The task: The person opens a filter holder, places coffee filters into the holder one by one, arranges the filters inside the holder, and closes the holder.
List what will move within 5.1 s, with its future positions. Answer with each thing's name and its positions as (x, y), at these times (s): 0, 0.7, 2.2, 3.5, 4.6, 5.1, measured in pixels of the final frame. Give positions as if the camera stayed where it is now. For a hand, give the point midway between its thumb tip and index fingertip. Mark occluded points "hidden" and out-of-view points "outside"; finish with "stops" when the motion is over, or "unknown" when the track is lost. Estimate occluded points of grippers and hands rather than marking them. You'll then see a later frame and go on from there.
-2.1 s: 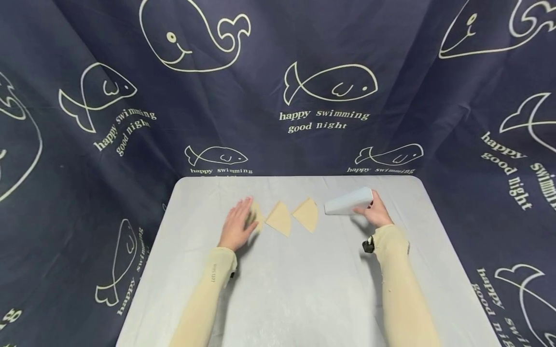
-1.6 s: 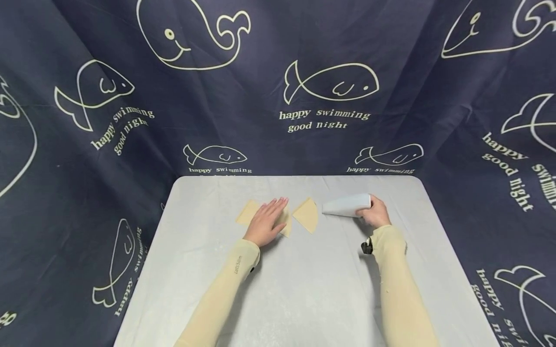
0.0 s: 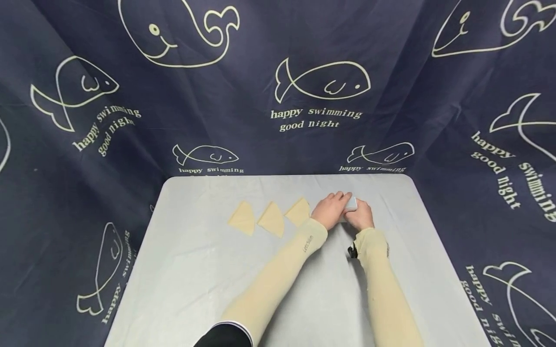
white filter holder with translucent lid: (350, 205) (345, 204) (333, 210) stops
left hand: (355, 202) (350, 200) (309, 199) (295, 204) (240, 215) (241, 216)

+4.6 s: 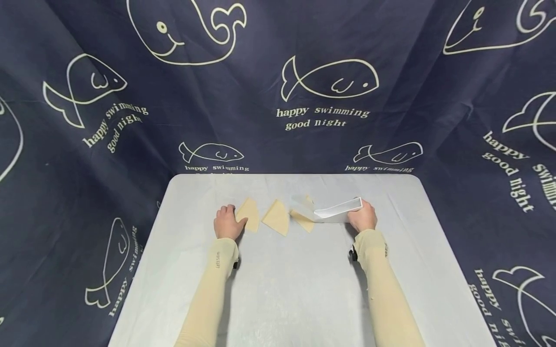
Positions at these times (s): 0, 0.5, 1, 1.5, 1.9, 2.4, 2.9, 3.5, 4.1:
brown paper coffee filter: (249, 215) (249, 214) (249, 213) (251, 202) (262, 194) (279, 188) (283, 190) stops
left hand: (245, 213) (246, 215) (244, 212) (246, 201) (258, 194) (273, 186) (278, 188) stops
right hand: (359, 210) (359, 210) (359, 210) (359, 210) (359, 210) (359, 210) (360, 210) (361, 211) (377, 188)

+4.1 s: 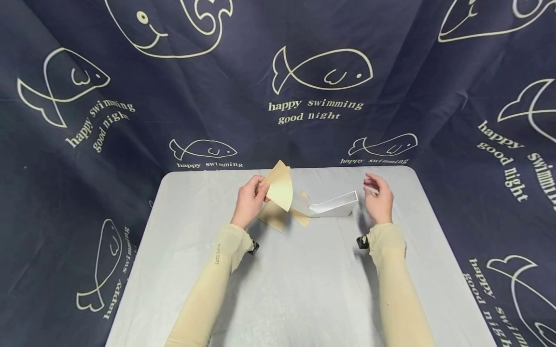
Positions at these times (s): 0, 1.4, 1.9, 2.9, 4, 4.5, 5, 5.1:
brown paper coffee filter: (279, 187) (292, 186) (291, 189) (290, 188) (292, 191) (292, 189) (293, 193) (292, 194)
left hand: (274, 183) (286, 194) (285, 198) (283, 200) (284, 203) stops
right hand: (372, 182) (306, 176) (306, 174) (308, 175) (304, 179) (308, 178) (303, 178) (300, 181)

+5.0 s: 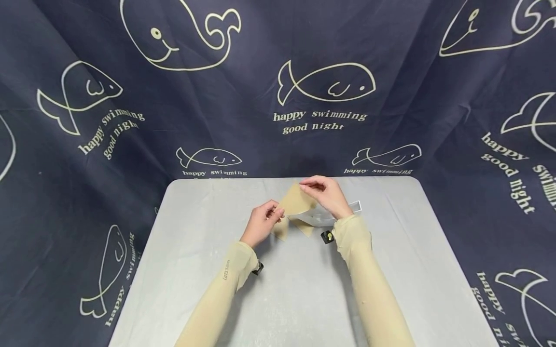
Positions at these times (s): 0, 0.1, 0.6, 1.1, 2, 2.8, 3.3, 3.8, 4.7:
left hand: (289, 212) (290, 212) (289, 210) (290, 210) (293, 211) (294, 214) (295, 209) (291, 208) (293, 200)

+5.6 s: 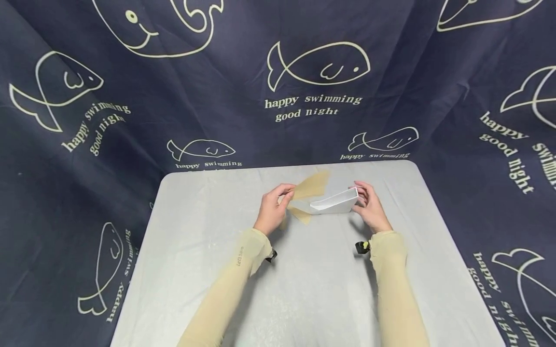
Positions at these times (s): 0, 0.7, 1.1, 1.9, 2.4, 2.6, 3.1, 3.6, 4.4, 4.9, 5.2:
brown paper coffee filter: (312, 187) (341, 186) (344, 190) (343, 195) (343, 194) (343, 194) (341, 193) stops
left hand: (300, 190) (329, 191) (334, 198) (332, 205) (330, 206) (330, 205) (331, 204) (326, 198) (268, 210) stops

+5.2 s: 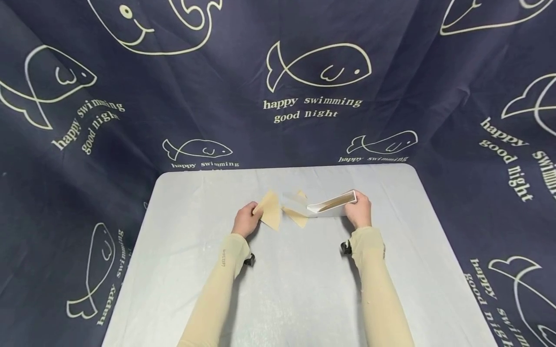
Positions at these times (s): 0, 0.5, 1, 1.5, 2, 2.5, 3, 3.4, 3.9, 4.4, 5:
brown paper coffee filter: (269, 210) (266, 204) (274, 192) (277, 195) (287, 199) (291, 192) (287, 197) (289, 200) (292, 190) (292, 194) (298, 188)
left hand: (267, 212) (262, 204) (268, 192) (272, 194) (283, 199) (288, 203) (289, 203) (290, 206) (293, 209) stops
right hand: (353, 202) (354, 202) (353, 202) (357, 174) (301, 187) (308, 183) (307, 177) (305, 180) (312, 177) (309, 173) (314, 175)

